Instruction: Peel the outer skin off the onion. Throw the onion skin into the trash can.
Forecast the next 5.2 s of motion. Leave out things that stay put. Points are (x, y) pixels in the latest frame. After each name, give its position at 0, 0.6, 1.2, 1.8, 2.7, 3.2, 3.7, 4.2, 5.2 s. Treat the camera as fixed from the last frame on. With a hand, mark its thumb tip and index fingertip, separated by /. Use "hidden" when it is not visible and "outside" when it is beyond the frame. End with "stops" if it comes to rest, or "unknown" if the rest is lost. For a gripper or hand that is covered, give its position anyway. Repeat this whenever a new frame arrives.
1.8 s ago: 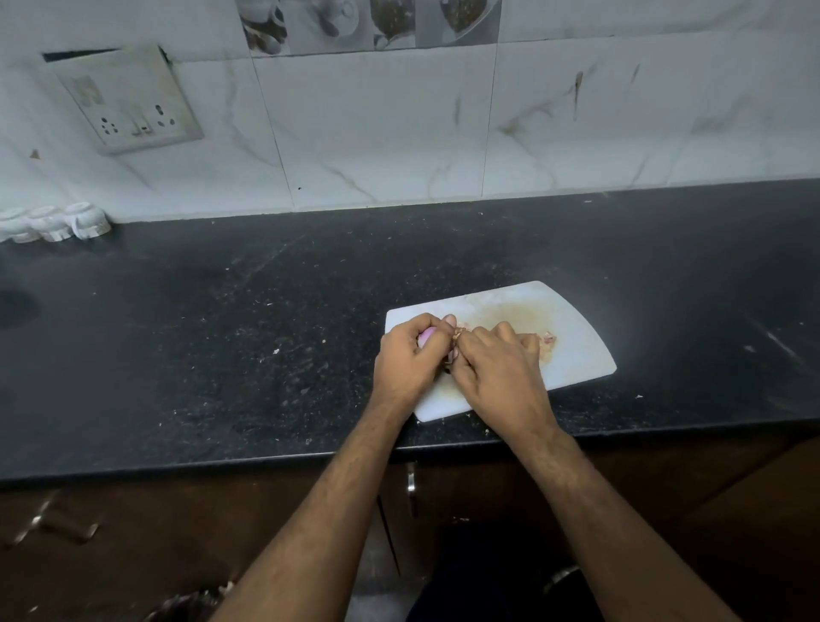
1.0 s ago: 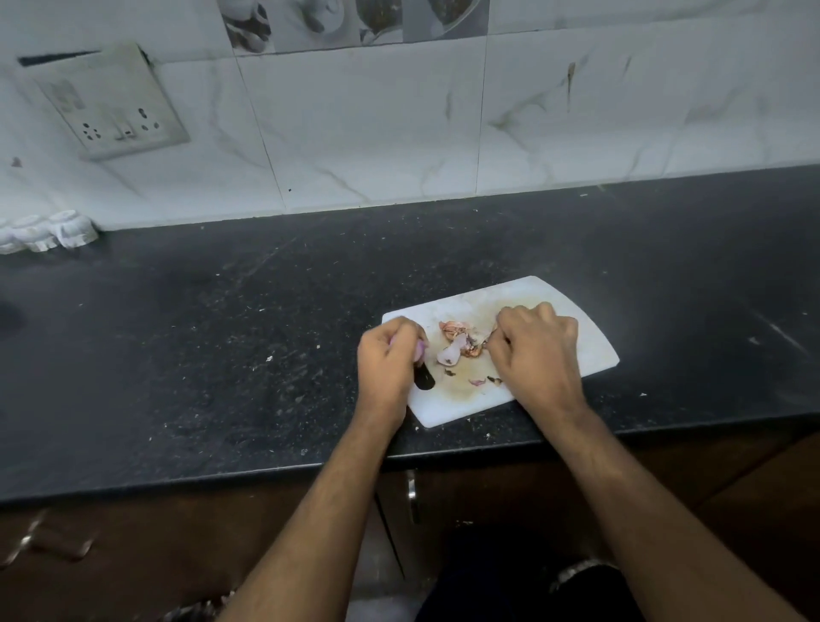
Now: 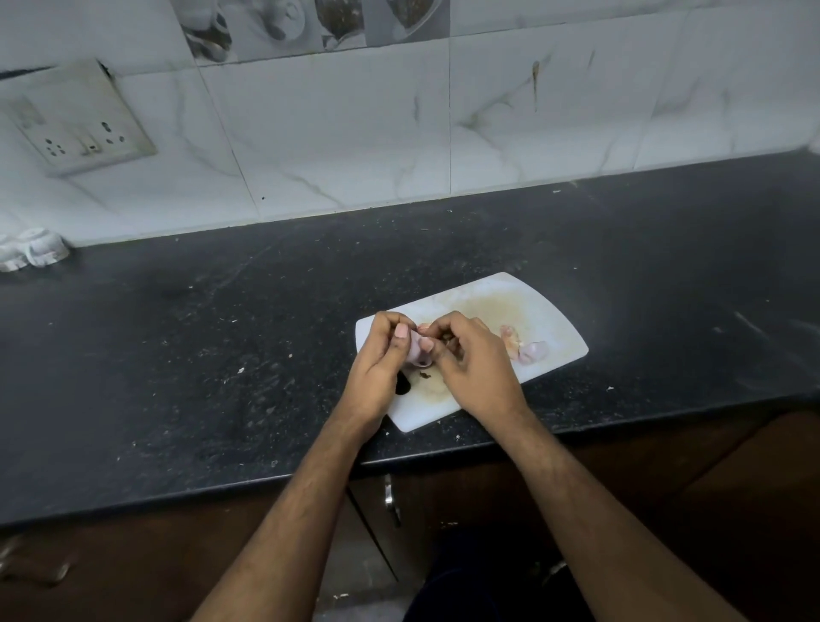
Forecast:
small red onion: (415, 346) (420, 339) (425, 344) (432, 338) (467, 329) (529, 291) (514, 281) (499, 293) (499, 293)
bunch of onion skins: (520, 346) (520, 346) (520, 346) (520, 346) (520, 346) (520, 346) (520, 346) (520, 346) (450, 342)
left hand: (409, 326)/(416, 335) (439, 347)/(426, 325) (443, 363)/(413, 322) (416, 345)/(413, 336) (442, 325)/(458, 328) (470, 270)/(485, 280) (459, 294)/(463, 300) (409, 308)/(424, 297) (399, 300)/(412, 291)
right hand: (424, 336)/(426, 335) (443, 332)/(440, 339) (449, 318)/(441, 319) (434, 331)/(428, 315) (465, 342)/(463, 307) (525, 303)/(531, 271) (516, 293)/(509, 268) (531, 287)/(522, 299) (480, 284)/(453, 298)

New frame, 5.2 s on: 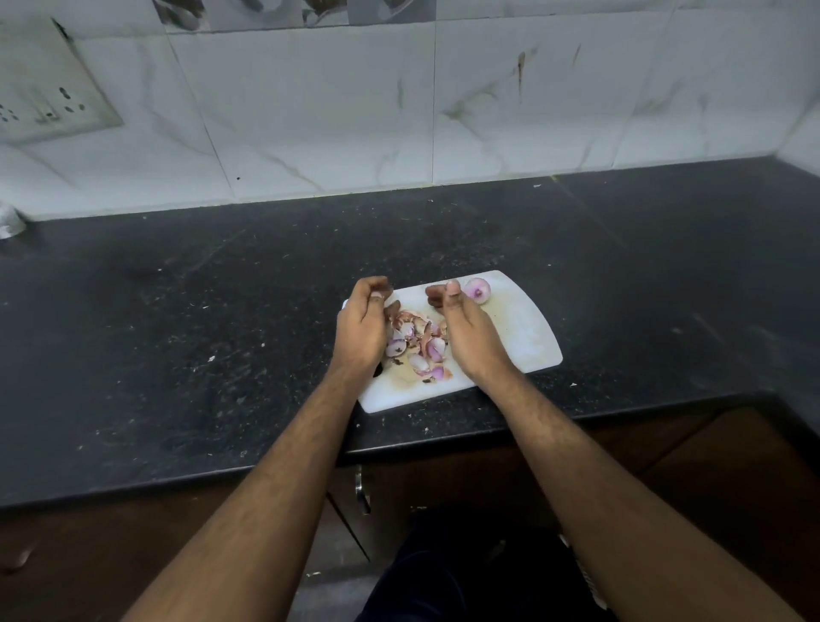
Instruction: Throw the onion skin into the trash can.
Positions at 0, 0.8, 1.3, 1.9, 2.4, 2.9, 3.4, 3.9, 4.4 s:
bunch of onion skins: (418, 344) (406, 348) (482, 311) (481, 337) (491, 343) (491, 341) (496, 336) (493, 340) (498, 343)
left hand: (375, 293)/(388, 284) (369, 312)/(391, 296) (402, 318)/(407, 300) (420, 348)/(408, 345) (392, 308)/(407, 310) (386, 308)/(394, 296) (402, 314)/(415, 282) (430, 329)/(426, 302) (472, 361)/(450, 316)
right hand: (454, 281)/(429, 292) (403, 347)/(402, 347) (474, 294)/(462, 287) (469, 266)/(472, 322) (498, 262)/(488, 313) (499, 262)/(490, 311) (496, 263)/(485, 309) (493, 264)/(483, 311) (504, 265)/(493, 310)

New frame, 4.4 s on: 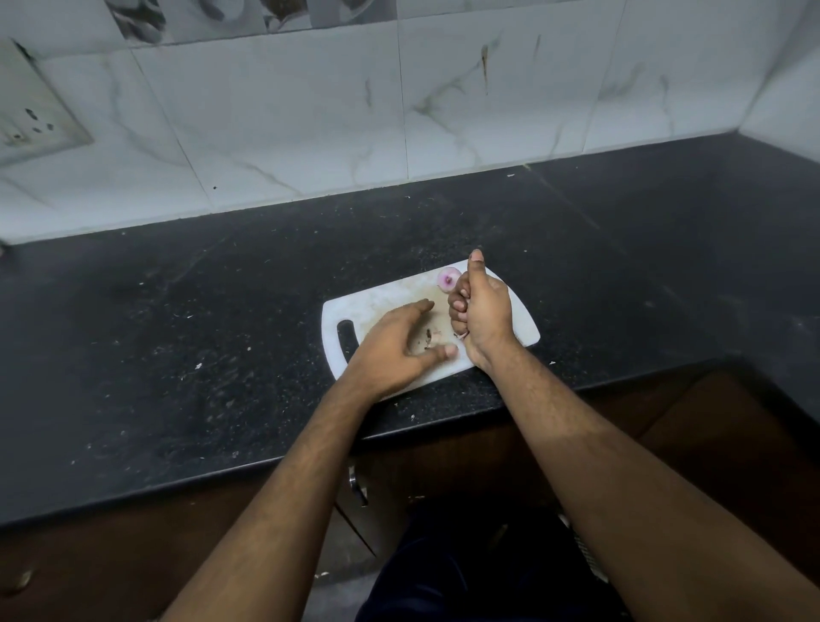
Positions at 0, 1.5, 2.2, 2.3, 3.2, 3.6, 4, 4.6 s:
bunch of onion skins: (463, 322) (464, 323) (459, 323) (459, 322) (290, 479) (243, 564) outside outside
left hand: (453, 348)/(431, 307) (398, 352)/(415, 335) (400, 321)/(409, 314) (398, 326)/(398, 314) (92, 592)/(103, 582) outside outside outside
right hand: (476, 252)/(469, 297) (471, 254)/(466, 299) (463, 257)/(463, 302) (462, 257)/(461, 300) (223, 472)/(201, 524) (128, 592)/outside outside outside

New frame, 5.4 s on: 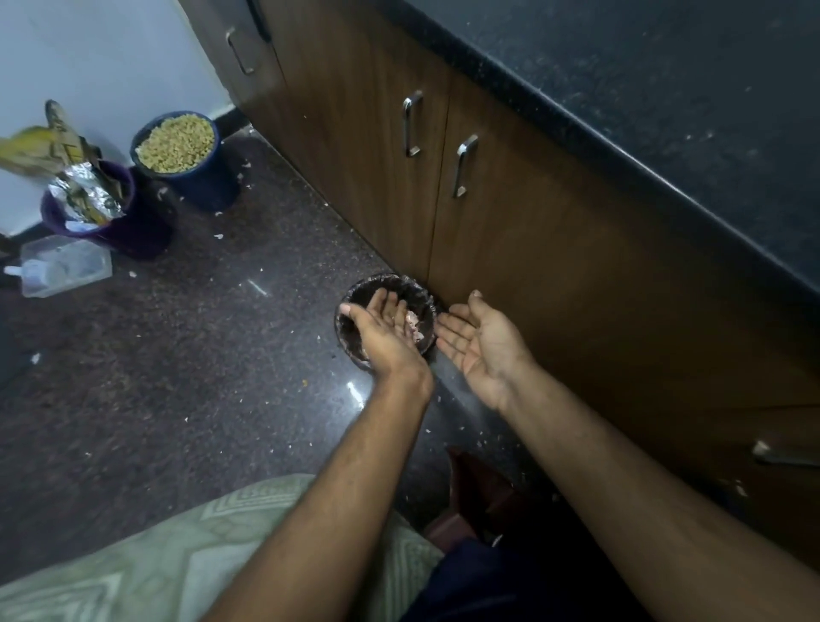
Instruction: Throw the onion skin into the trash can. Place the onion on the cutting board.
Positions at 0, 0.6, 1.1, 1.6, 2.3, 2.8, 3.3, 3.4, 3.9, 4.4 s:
left hand: (345, 307)/(385, 290) (502, 353)/(558, 333) outside outside outside outside outside outside outside outside
right hand: (470, 294)/(444, 309) (660, 376)/(604, 357) outside outside outside outside outside outside outside outside

